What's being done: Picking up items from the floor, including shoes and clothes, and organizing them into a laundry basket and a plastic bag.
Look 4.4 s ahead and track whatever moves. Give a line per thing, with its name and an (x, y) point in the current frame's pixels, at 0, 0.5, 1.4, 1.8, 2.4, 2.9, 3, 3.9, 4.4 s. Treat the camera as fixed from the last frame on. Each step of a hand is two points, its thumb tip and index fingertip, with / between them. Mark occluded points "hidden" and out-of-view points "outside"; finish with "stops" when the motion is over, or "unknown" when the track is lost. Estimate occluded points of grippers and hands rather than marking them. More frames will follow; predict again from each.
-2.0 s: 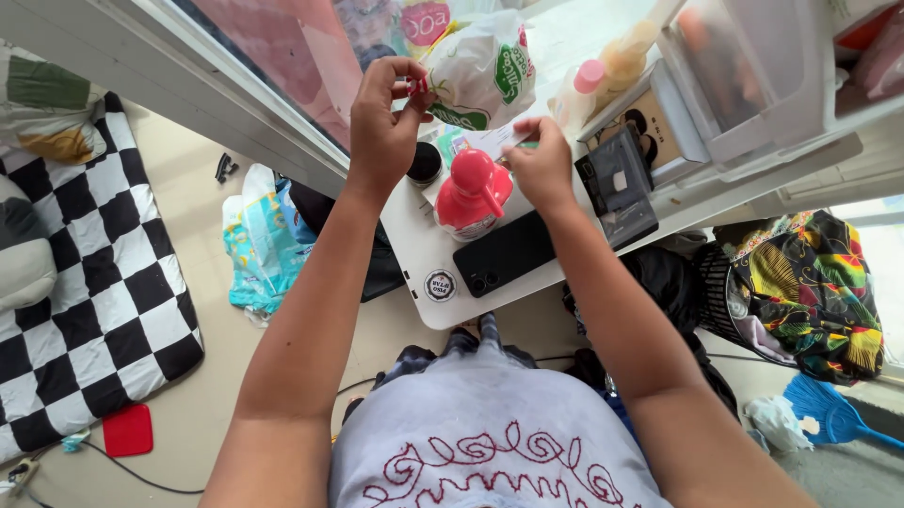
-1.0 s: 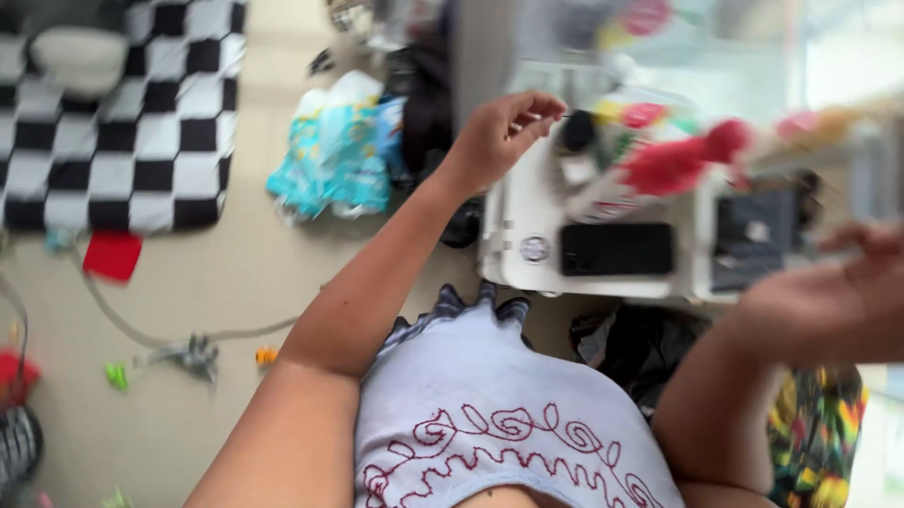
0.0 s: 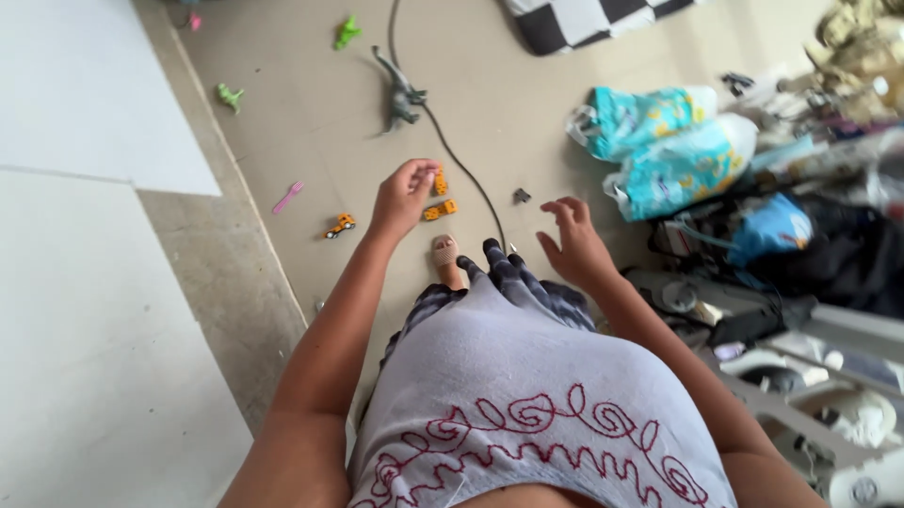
left hand: (432, 175)/(436, 167) (318, 208)/(320, 200) (172, 199)/(172, 196) (216, 297)/(214, 292) (121, 308)/(125, 301) (110, 275)/(114, 268) (110, 265)/(116, 258) outside outside
right hand: (540, 237)/(547, 209) (477, 200)/(476, 179) (386, 87)/(377, 76) (320, 124)/(310, 115) (266, 210)/(262, 200) (276, 187)/(278, 179) (269, 175)/(271, 167) outside outside

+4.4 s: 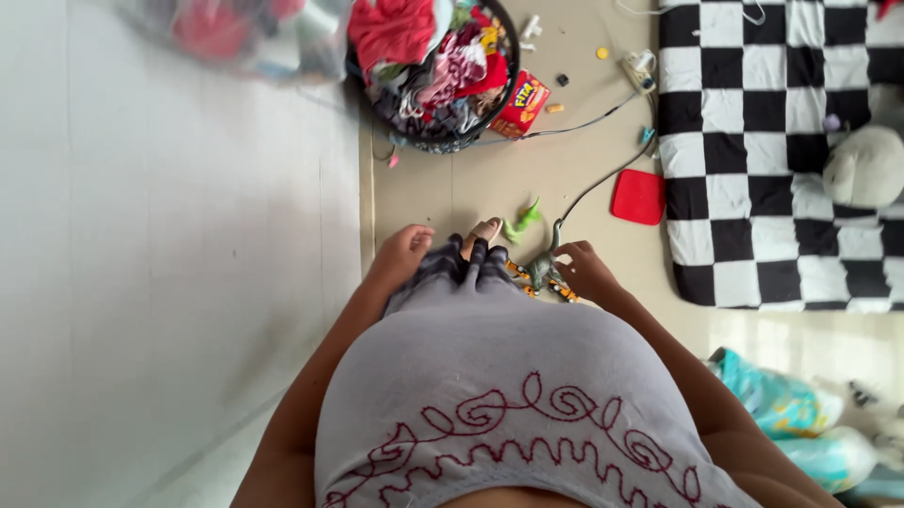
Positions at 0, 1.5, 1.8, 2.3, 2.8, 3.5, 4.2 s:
beige power strip with black cord: (636, 73) (636, 73) (636, 73) (636, 73) (636, 73) (634, 69) (619, 100)
black plug with blue cable: (647, 83) (647, 83) (647, 83) (647, 83) (647, 83) (647, 83) (631, 108)
left hand: (430, 239)/(430, 232) (469, 114)/(460, 109) (529, 80)/(516, 82) (625, 44)/(617, 48) (647, 54)/(632, 51) (635, 67)/(632, 68) (576, 63)/(571, 71)
right hand: (554, 263)/(554, 253) (631, 114)/(634, 116) (690, 60)/(688, 63) (683, 63)/(681, 62) (649, 80)/(654, 68) (647, 80)/(649, 72) (639, 109)/(639, 117)

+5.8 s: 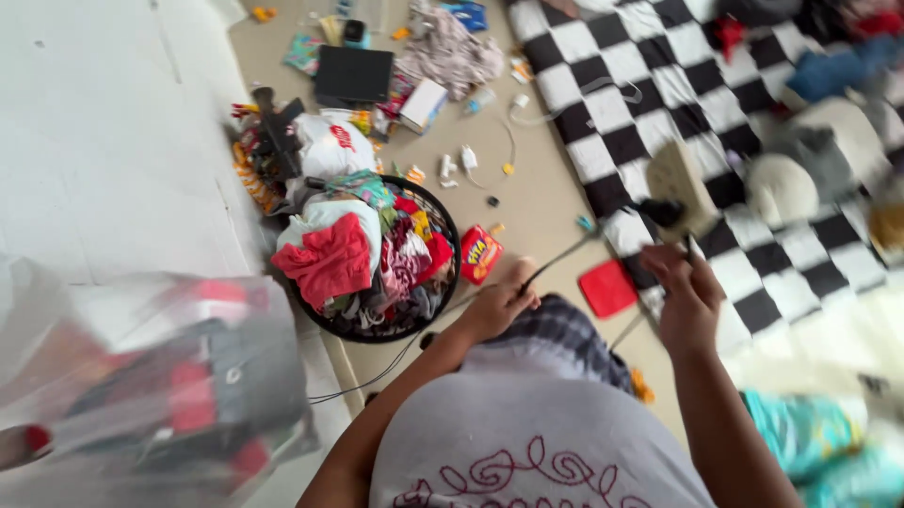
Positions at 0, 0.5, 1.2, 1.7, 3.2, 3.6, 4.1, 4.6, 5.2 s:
beige power strip with black cord: (681, 190) (604, 161) (559, 235) (513, 311) outside outside outside outside outside
black plug with blue cable: (658, 212) (597, 216) (376, 308) hidden outside outside outside outside outside
left hand: (535, 300)/(533, 308) (571, 389)/(574, 341) (424, 497)/(429, 499) (459, 496)/(460, 497) outside outside outside outside outside
right hand: (683, 261)/(662, 251) (646, 306)/(609, 299) (524, 445)/(467, 445) (609, 473)/(539, 473) outside outside outside outside outside

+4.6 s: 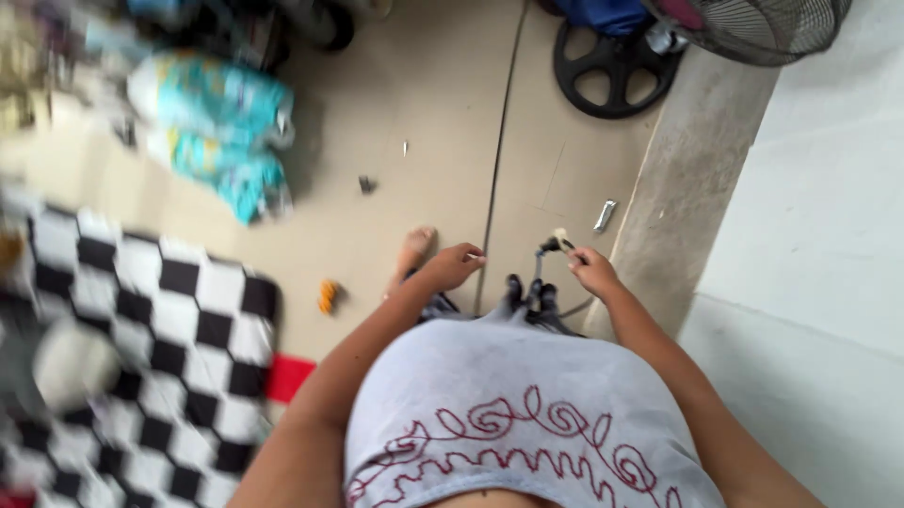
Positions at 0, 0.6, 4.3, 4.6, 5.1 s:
beige power strip with black cord: (562, 240) (540, 269) outside outside outside
black plug with blue cable: (548, 247) (532, 271) (450, 417) stops
left hand: (483, 260)/(479, 254) (430, 185)/(430, 183) (760, 262)/(766, 267) outside outside
right hand: (570, 265)/(570, 256) (568, 280)/(572, 277) outside outside outside

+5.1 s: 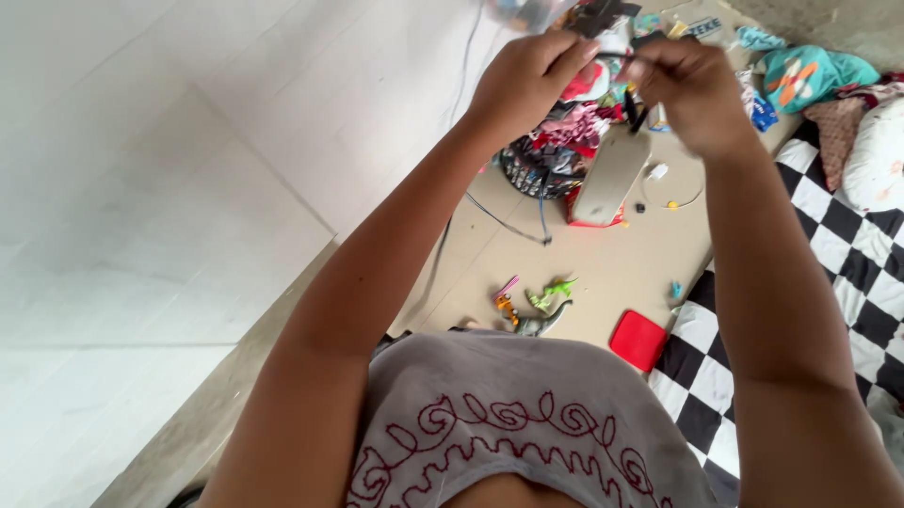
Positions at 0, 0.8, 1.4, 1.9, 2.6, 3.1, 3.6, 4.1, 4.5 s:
beige power strip with black cord: (610, 176) outside outside outside outside outside outside hidden hidden
left hand: (591, 45)/(580, 76) outside outside outside outside outside (740, 87)/(753, 84) (812, 92)/(825, 82) (880, 69)/(883, 58)
right hand: (632, 69)/(628, 77) outside outside outside outside (704, 22)/(712, 1) (765, 187)/(774, 182) (844, 163)/(849, 156) outside

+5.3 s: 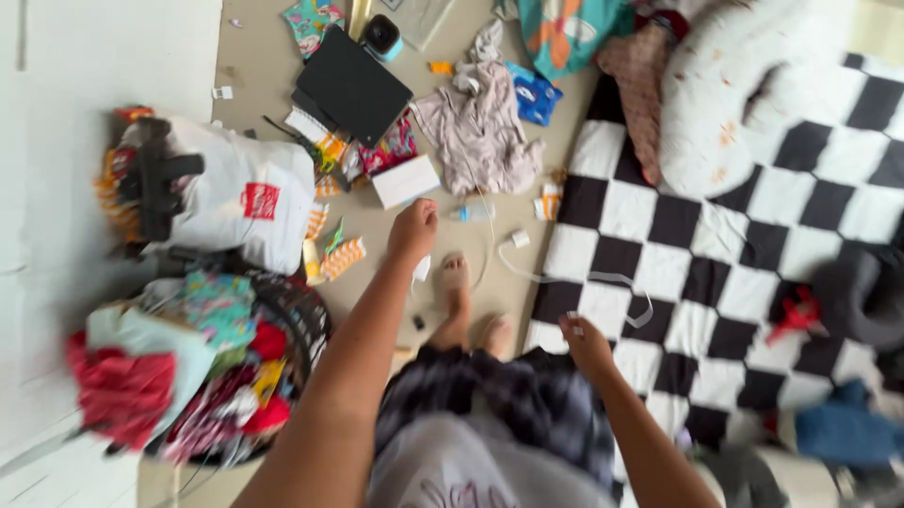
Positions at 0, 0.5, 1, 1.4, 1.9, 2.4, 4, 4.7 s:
white charger with cable: (421, 268) (421, 268) (421, 268) (421, 268) (421, 268) (421, 256) (389, 403) outside
white charger with cable: (520, 240) (520, 240) (523, 237) (524, 238) (533, 239) (558, 258) hidden hidden
left hand: (437, 213)/(434, 206) (414, 123)/(413, 134) (397, 104)/(405, 105) (400, 109)/(407, 112) (464, 147)/(466, 154) (520, 252)/(528, 263) outside outside
right hand: (560, 324)/(562, 323) (516, 247)/(522, 250) (508, 241)/(522, 248) (509, 243)/(522, 252) (522, 245)/(532, 248) (549, 272)/(551, 263) unknown

